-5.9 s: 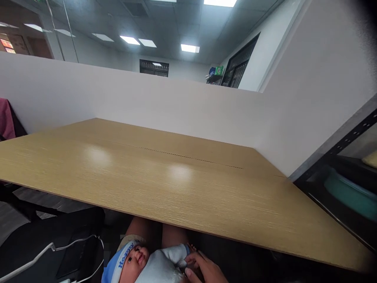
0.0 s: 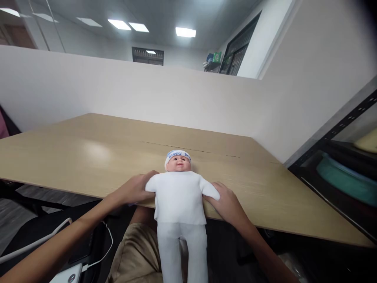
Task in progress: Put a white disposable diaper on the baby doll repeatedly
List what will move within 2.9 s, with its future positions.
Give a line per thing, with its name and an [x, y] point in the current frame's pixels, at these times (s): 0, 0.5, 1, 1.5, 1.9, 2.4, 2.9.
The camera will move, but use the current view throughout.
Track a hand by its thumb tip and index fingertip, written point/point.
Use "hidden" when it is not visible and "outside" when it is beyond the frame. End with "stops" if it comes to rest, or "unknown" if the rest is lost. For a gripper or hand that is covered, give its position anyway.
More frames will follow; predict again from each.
baby doll in white outfit: [180, 212] [179, 193] [180, 159] [181, 147] stops
left hand: [157, 193]/[160, 179] [157, 176]/[155, 170] [163, 151]/[159, 148] [165, 142]/[162, 136] [157, 140]/[156, 137] [155, 141]/[156, 137] [153, 141]/[152, 139]
right hand: [206, 192]/[206, 193] [201, 182]/[204, 180] [196, 154]/[197, 152] [195, 146]/[199, 144] [201, 148]/[202, 143] [203, 149]/[204, 142] [207, 152]/[207, 146]

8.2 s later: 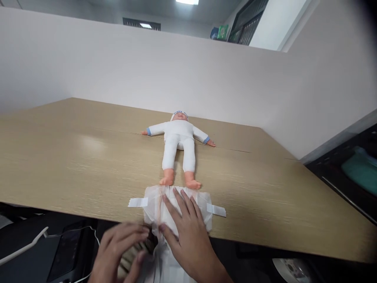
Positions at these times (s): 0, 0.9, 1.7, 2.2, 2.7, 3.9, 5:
baby doll in white outfit: [179, 135] [179, 134] [183, 121] [176, 125] [179, 134] [177, 143] [177, 143]
white disposable diaper: [176, 232] [176, 209] [175, 177] [175, 160] [177, 160] [177, 154] [177, 150]
left hand: [134, 233]/[144, 222] [190, 162]/[200, 162] [188, 129]/[195, 119] [189, 135]/[194, 126] [173, 156]/[177, 140] [169, 152]/[168, 154] [167, 126]/[164, 128]
right hand: [163, 224]/[163, 195] [162, 204]/[165, 181] unknown

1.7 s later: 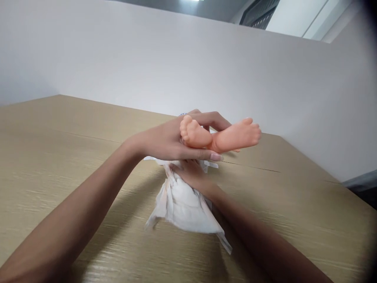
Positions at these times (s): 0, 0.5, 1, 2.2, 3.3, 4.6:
baby doll in white outfit: [203, 138] [191, 143] [194, 156] [187, 163] stops
white disposable diaper: [186, 227] [184, 195] [193, 209] [188, 183] [186, 173] [186, 179]
left hand: [221, 160]/[230, 140] [221, 171]/[226, 151] [186, 203]/[193, 171] [177, 184]/[175, 183] [172, 138]/[168, 141] [209, 175]/[209, 152]

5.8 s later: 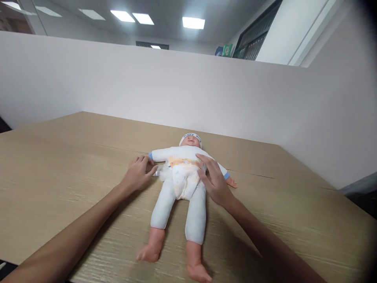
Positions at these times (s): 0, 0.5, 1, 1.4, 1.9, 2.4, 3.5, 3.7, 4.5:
left hand: [157, 166]/[152, 165] [157, 167]/[152, 167] [162, 156]/[159, 152] [178, 153]/[176, 150] [175, 155]/[174, 151] [178, 161]/[178, 159] [180, 192]/[170, 196] [179, 191]/[174, 193] [174, 190]/[164, 180]
right hand: [198, 169]/[195, 155] [173, 155]/[168, 154] unknown

